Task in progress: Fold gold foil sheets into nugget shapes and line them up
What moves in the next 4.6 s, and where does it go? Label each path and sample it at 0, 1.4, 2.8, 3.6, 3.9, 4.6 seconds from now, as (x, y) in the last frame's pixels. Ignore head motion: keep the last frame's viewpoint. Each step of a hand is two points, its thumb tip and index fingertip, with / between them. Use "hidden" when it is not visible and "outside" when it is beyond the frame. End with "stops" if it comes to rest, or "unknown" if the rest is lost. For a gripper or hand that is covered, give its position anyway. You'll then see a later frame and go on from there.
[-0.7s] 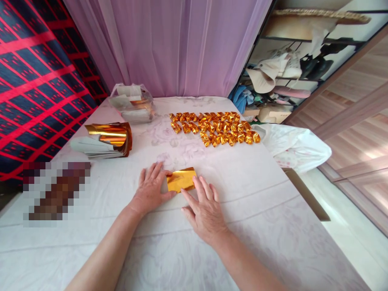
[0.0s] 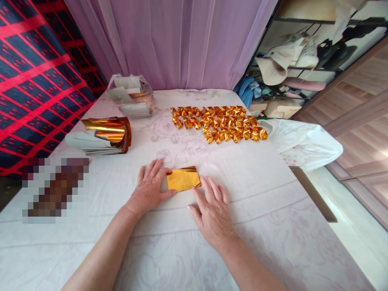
right hand: (188, 204)/(191, 189) (178, 211)/(178, 191) (202, 195)/(201, 185) (187, 202)/(188, 188) (199, 195)/(200, 184) (197, 198)/(194, 188)

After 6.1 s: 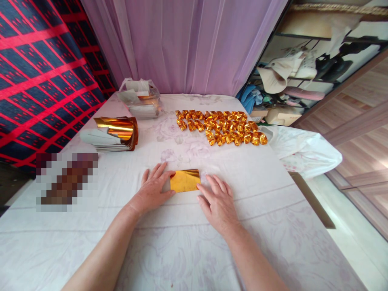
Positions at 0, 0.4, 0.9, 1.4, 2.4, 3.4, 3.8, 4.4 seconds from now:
left hand: (171, 190)/(174, 175) (170, 190)/(174, 175) (170, 190)/(174, 174) (168, 191)/(174, 174) (182, 187)/(183, 186) (175, 180)/(172, 184) (176, 182)/(172, 187) (175, 181)/(170, 188)
right hand: (200, 195)/(197, 186) (187, 202)/(186, 187) (186, 202)/(184, 192) (198, 195)/(193, 188) (197, 192)/(193, 184) (200, 181)/(200, 185) stops

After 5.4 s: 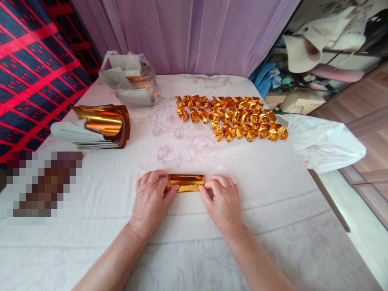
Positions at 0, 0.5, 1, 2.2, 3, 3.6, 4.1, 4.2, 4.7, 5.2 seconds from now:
left hand: (174, 185)/(167, 193) (173, 185)/(168, 189) (174, 185)/(173, 185) (168, 190)/(174, 184) (175, 204)/(180, 190) (169, 205)/(173, 192) (172, 206)/(175, 192) (172, 206)/(176, 192) (172, 205)/(177, 192) (172, 208)/(178, 195)
right hand: (203, 184)/(206, 190) (204, 184)/(206, 186) (203, 185)/(199, 185) (198, 195)/(187, 187) (197, 196)/(186, 186) (198, 199)/(185, 186) (196, 200)/(187, 188) (197, 200)/(189, 187) (202, 202)/(200, 187) (184, 212)/(181, 190)

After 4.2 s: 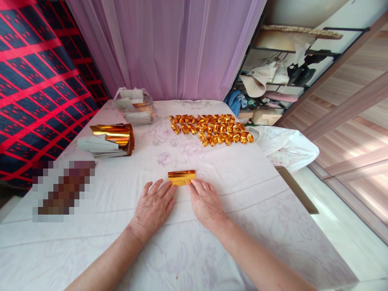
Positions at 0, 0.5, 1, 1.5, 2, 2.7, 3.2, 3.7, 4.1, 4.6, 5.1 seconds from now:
gold foil sheet: (182, 178) (182, 178) (182, 178) (181, 179) (181, 178) (181, 179) (181, 179) (182, 180) (181, 182) (184, 188) (184, 184)
left hand: (172, 197)/(175, 187) (173, 197)/(176, 187) (173, 198)/(177, 189) (173, 198)/(176, 190) (181, 199)/(182, 188) (174, 203)/(178, 190) (173, 203)/(177, 190) (172, 200)/(175, 190) (164, 188)/(164, 184) (166, 195)/(171, 189) (167, 190)/(170, 189)
right hand: (192, 192)/(185, 184) (197, 193)/(194, 182) (183, 201)/(179, 185) (186, 201)/(185, 184) (189, 200)/(189, 182) (191, 198)/(189, 182) (184, 202)/(180, 185) (200, 191)/(194, 179) (201, 180)/(196, 174) (203, 186)/(194, 181) (202, 184)/(196, 182)

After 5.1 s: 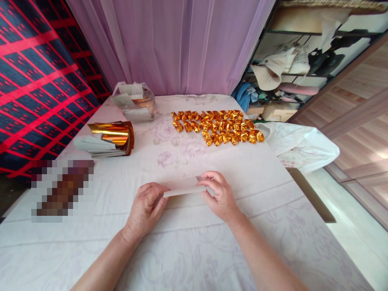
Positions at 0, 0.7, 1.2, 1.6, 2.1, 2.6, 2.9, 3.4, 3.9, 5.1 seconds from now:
gold foil sheet: (184, 188) (186, 198) (185, 192) (185, 191) (185, 191) (185, 189) (184, 187) (183, 184) stops
left hand: (165, 194)/(169, 194) (165, 193)/(165, 186) (182, 214)/(184, 195) (183, 214)/(182, 194) (181, 212)/(182, 194) (180, 210)/(182, 193) (178, 207)/(181, 189) (178, 207)/(184, 190) (189, 223)/(191, 199) (192, 226)/(192, 197)
right hand: (204, 189)/(197, 186) (200, 187)/(197, 183) (200, 186)/(196, 179) (202, 185)/(197, 178) (201, 189)/(192, 186) (198, 204)/(194, 195) (198, 196)/(195, 196) (197, 186)/(197, 191) stops

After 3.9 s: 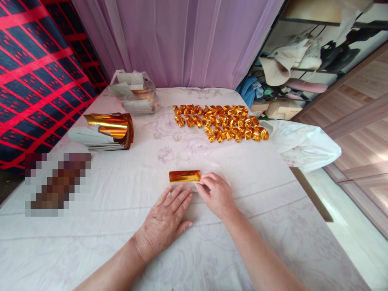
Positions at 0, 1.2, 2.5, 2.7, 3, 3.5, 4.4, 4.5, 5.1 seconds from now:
right hand: (198, 182)/(200, 188) (197, 182)/(200, 187) (197, 182)/(198, 179) (196, 182)/(198, 179) (196, 182)/(198, 180) (196, 182)/(198, 179) (197, 181)/(198, 180) (198, 181)/(198, 182) (196, 186)/(195, 190)

